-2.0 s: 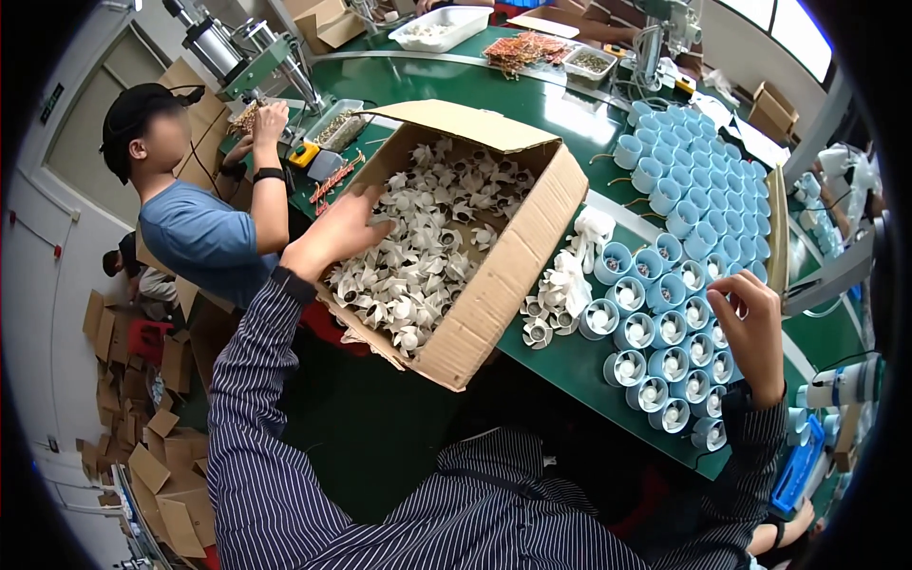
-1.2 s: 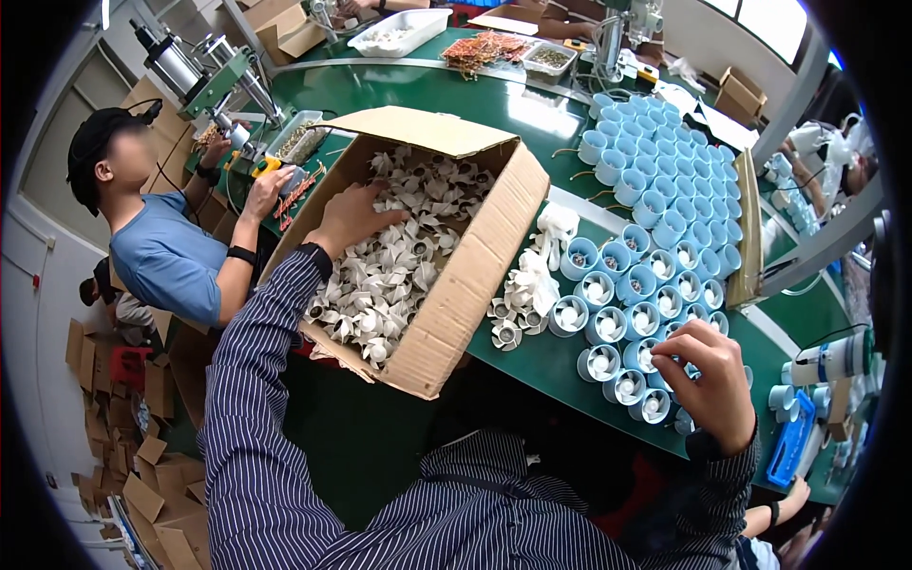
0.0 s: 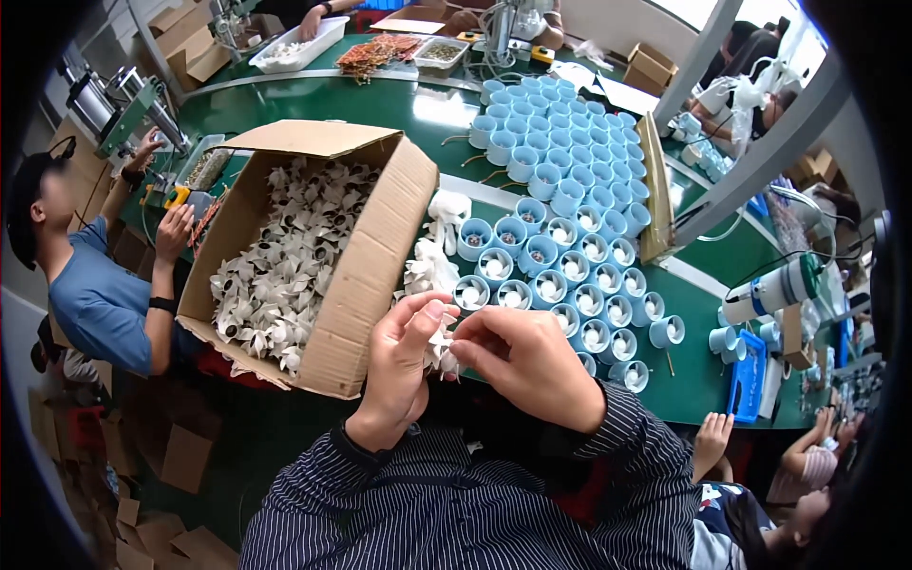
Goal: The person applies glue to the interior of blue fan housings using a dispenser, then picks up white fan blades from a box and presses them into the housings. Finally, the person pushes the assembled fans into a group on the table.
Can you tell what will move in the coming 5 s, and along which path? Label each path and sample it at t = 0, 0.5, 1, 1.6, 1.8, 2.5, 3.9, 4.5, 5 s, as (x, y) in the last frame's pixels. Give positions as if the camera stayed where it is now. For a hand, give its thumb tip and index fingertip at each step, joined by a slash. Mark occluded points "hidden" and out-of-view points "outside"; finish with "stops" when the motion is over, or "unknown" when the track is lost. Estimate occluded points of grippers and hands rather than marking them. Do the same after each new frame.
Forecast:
bunch of white fan blades: (439, 349) (451, 325) (444, 338) (446, 327) (443, 323) (446, 324) (431, 317) (413, 332) (408, 332)
white fan blade: hidden (570, 251) (540, 240) (534, 241) stops
white fan blade: hidden hidden hidden hidden hidden (542, 239) (505, 227) stops
left hand: (430, 302)/(446, 299) (436, 286)/(468, 295) (441, 306)/(472, 312) (441, 297)/(474, 296) (438, 296)/(472, 294) (447, 309)/(472, 293) (432, 318)/(456, 283) (406, 292)/(444, 312) (396, 290)/(431, 318)
right hand: (460, 348)/(462, 329) (572, 244)/(565, 246) (545, 229)/(548, 231) (529, 234)/(532, 230) (499, 265)/(501, 253) (533, 238)/(519, 226) (467, 272)/(462, 254) (472, 213)/(476, 210) (465, 212)/(471, 210)

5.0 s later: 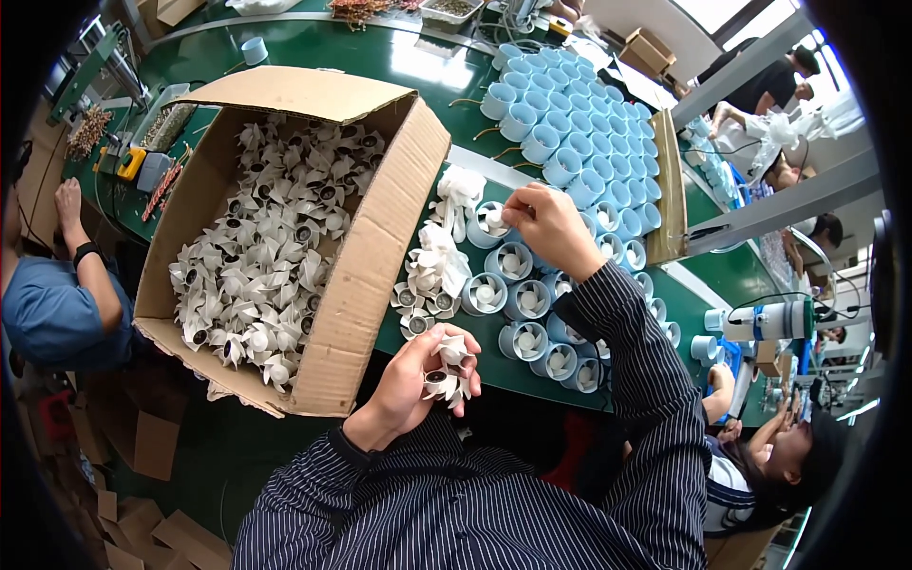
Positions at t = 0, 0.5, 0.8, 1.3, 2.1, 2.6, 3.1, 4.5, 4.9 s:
bunch of white fan blades: (447, 370) (472, 359) (468, 347) (464, 376) (453, 355) (462, 354) (488, 355) hidden hidden
group of assembled blue fans: (564, 338) (564, 338) (564, 338) (564, 338) (564, 338) (564, 338) (564, 338) (564, 338) (602, 336)
left hand: (434, 318)/(473, 351) (497, 374)/(489, 340) (495, 360)/(485, 327) (492, 362)/(495, 349) (482, 351)/(467, 299) (492, 349)/(468, 291) (517, 360)/(495, 291) (597, 381)/(620, 308) (606, 388)/(642, 325)
right hand: (508, 214)/(513, 211) (510, 224)/(512, 213) (516, 346)/(511, 328) (591, 203)/(590, 201) (554, 196)/(558, 186) (503, 226)/(506, 207) (673, 316)/(682, 275) (641, 413)/(688, 381) (617, 400)/(676, 372)

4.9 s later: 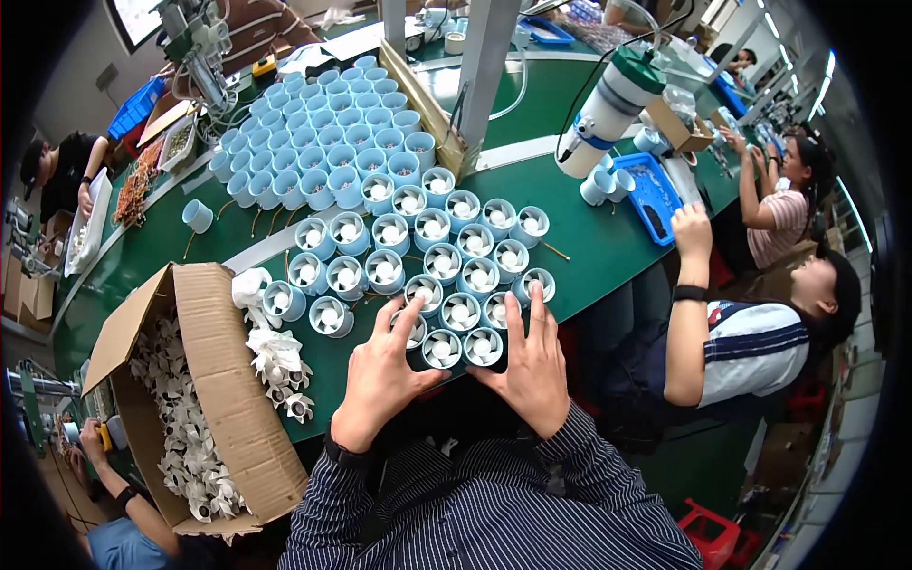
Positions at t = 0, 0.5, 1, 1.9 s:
group of assembled blue fans: (470, 285) (539, 244) (598, 207) (580, 226)
left hand: (440, 375)/(418, 294) (539, 318)/(521, 244) (602, 254)/(582, 193) (321, 343)/(255, 302)
right hand: (476, 368)/(515, 294) (561, 318)/(588, 255) (611, 265)/(629, 214) (421, 340)/(401, 289)

